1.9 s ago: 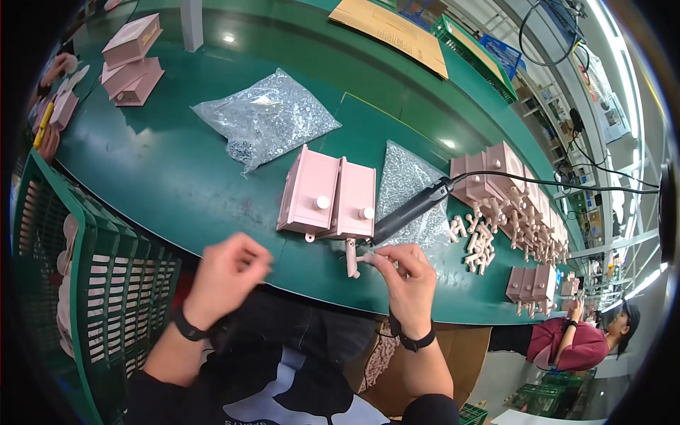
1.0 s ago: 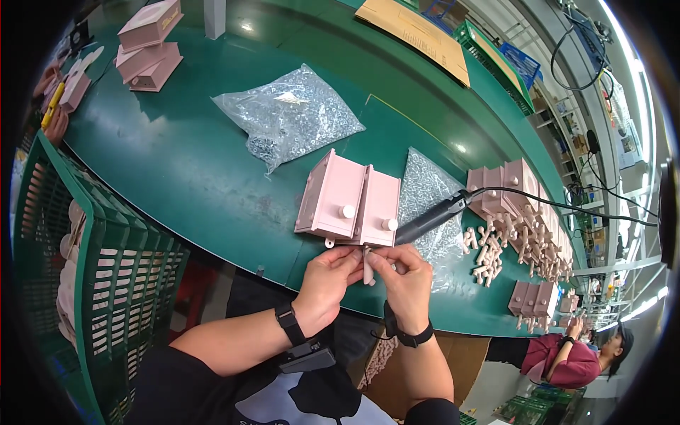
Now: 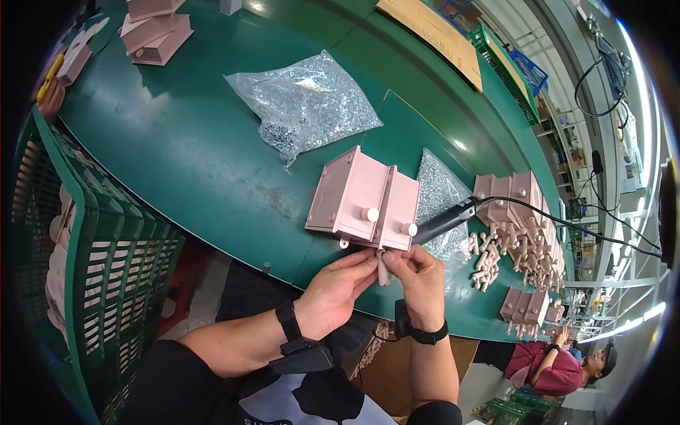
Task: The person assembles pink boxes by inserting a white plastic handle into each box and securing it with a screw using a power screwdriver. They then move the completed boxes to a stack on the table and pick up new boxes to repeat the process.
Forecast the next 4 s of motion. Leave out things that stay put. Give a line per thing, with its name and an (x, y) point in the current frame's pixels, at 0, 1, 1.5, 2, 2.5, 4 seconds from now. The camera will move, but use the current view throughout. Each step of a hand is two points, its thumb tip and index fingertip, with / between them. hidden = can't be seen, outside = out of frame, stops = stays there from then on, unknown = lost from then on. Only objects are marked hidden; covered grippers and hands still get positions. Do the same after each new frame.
black power screwdriver: (444, 221) (444, 221) (444, 221) (435, 222) (479, 253) (495, 263)
left hand: (372, 258)/(379, 250) (375, 265)/(366, 249) (370, 261)/(362, 245) (373, 260)/(366, 247) stops
right hand: (387, 255)/(389, 256) (381, 252)/(385, 259) (394, 248)/(395, 250) (465, 201)/(473, 201) (458, 242)/(472, 219) (495, 244)/(501, 224)

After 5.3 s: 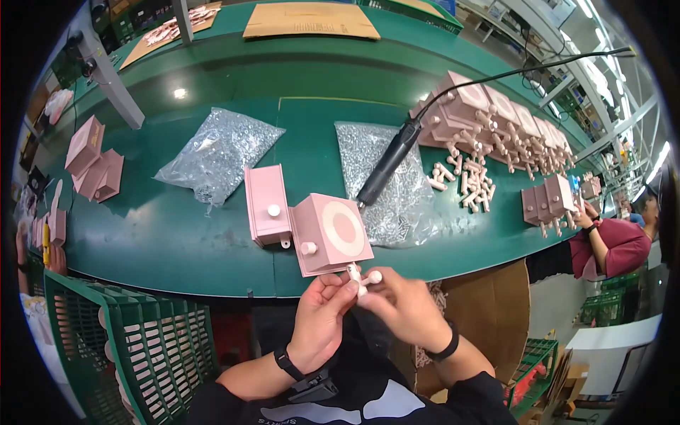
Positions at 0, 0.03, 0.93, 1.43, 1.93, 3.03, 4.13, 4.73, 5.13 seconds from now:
pink box with white knob: (329, 233) (329, 237) (353, 263) (394, 292) (520, 211) stops
pink box with white knob: (84, 145) (84, 145) (84, 145) (84, 145) (84, 145) (84, 145) (140, 177) (209, 234) (199, 241)
white plastic crank handle: (360, 280) (361, 285) (368, 306) (416, 316) (524, 234) stops
left hand: (346, 286)/(343, 278) (346, 290)/(343, 283) (346, 297)/(357, 274) (288, 288)/(291, 278) (318, 284)/(318, 275) (103, 149)/(119, 151) (121, 203)/(119, 198) (177, 229)/(182, 225) (294, 277)/(229, 237)
right hand: (367, 287)/(370, 278) (362, 300)/(365, 291) (364, 311)/(372, 310) (403, 324)/(399, 317) (522, 236)/(520, 240) (374, 279)/(376, 269) (382, 271)/(387, 275) (383, 270)/(385, 266) (378, 266)/(382, 263)

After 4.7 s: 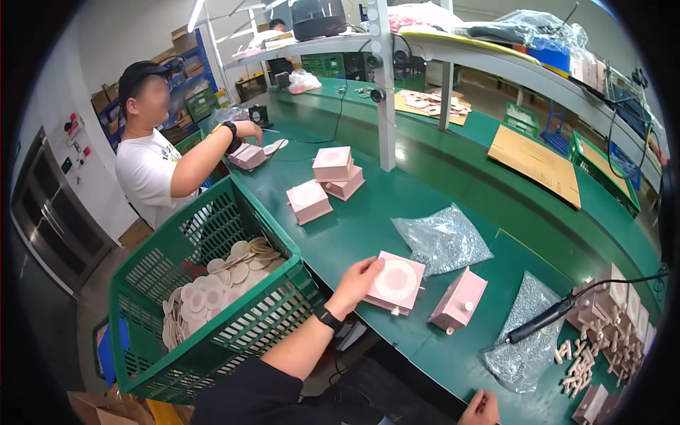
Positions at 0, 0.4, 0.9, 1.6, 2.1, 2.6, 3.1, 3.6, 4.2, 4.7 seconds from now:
pink box with white knob: (459, 301) (459, 301) (459, 301) (459, 309) (475, 330) (483, 331) stops
clear bag of metal nuts: (441, 239) (441, 239) (441, 239) (441, 239) (441, 239) (441, 239) (450, 240) (461, 241) (471, 243) (468, 238)
left hand: (378, 261)/(378, 261) (442, 350)/(433, 296) (457, 340)/(449, 303) (439, 343)/(437, 299) (447, 359)/(457, 321) (450, 353)/(464, 323) (418, 249)/(416, 244) (456, 228)/(452, 220) (475, 226)/(473, 223) (449, 260)/(446, 256)
right hand: (480, 393)/(483, 392) (480, 388)/(484, 388) (481, 395)/(484, 395) (463, 368)/(476, 357) (460, 369)/(475, 353) (514, 372)/(519, 368) stops

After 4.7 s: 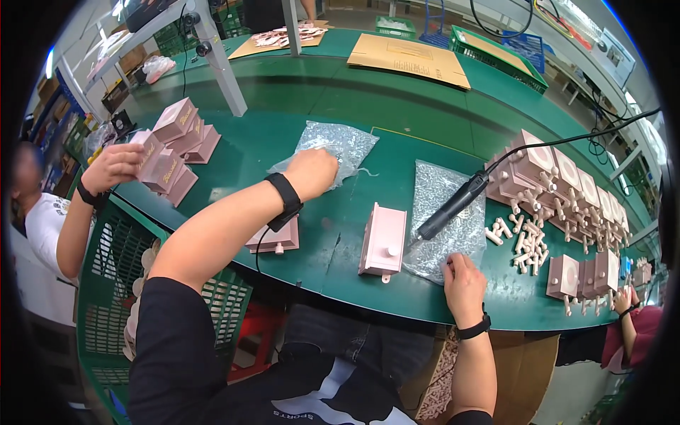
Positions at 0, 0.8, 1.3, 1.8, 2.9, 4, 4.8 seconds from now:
white plastic crank handle: hidden hidden (488, 235) (503, 246) (386, 319) (387, 298) (390, 294)
left hand: (325, 179)/(321, 176) (315, 165)/(318, 166) (353, 324)/(356, 324) (364, 318)/(372, 319) (379, 309)/(387, 314) (381, 293)/(387, 293) (377, 279)/(388, 282)
right hand: (447, 265)/(451, 263) (448, 266)/(451, 264) (485, 250)/(489, 242) (502, 261)/(507, 256) (397, 317)/(397, 306) (391, 310)/(382, 307) (393, 306)/(384, 304)

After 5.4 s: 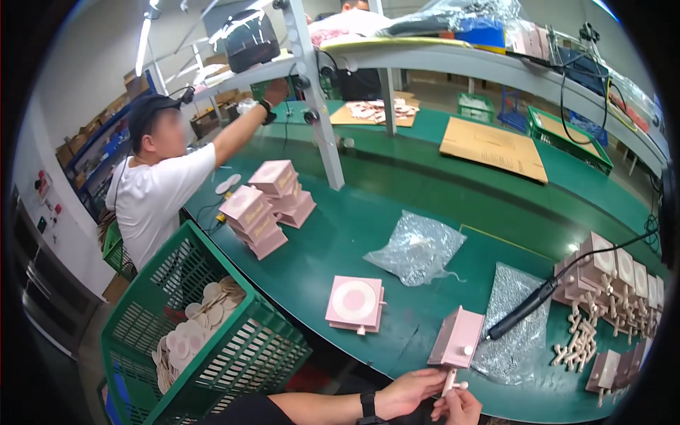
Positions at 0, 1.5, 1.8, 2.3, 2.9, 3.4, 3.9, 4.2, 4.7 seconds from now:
right hand: (453, 394)/(446, 393) (509, 360)/(516, 356) (509, 358)/(515, 356) (518, 357)/(527, 358) (480, 370)/(480, 367) (460, 378)/(471, 370) (463, 377)/(470, 370) (465, 376)/(473, 370) (461, 374)/(471, 364)

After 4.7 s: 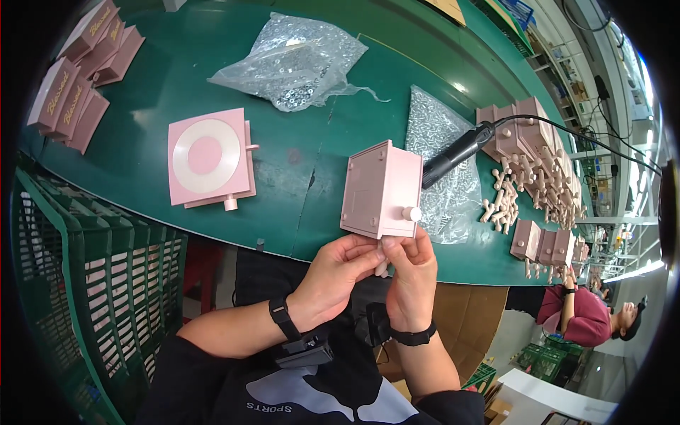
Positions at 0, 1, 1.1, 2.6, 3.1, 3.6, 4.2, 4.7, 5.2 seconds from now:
pink box with white knob: (382, 191) (370, 188) (372, 188) (376, 186) (375, 186) (373, 185) (369, 184) (353, 218) (349, 211)
white plastic crank handle: (382, 261) (374, 252) (377, 253) (381, 251) (382, 253) (377, 250) (369, 250) (364, 273) (361, 268)
black power screwdriver: (457, 154) (457, 154) (457, 154) (523, 262) (521, 268) (544, 273) (425, 120) (437, 147) (455, 147)
left hand: (380, 249)/(386, 245) (370, 251)/(379, 243) (370, 252)/(379, 245) (380, 247)/(385, 239) (381, 248)/(385, 239) (377, 246)/(382, 238) (367, 246)/(369, 239) (361, 266)/(373, 260) (350, 273)/(357, 269)
right hand: (391, 240)/(398, 223) (464, 181)/(472, 175) (481, 163)/(488, 162) (533, 250)/(533, 219) (513, 253)/(517, 222) (522, 251)/(529, 217) (420, 98)/(421, 102) (440, 135)/(462, 137) (370, 273)/(372, 269)

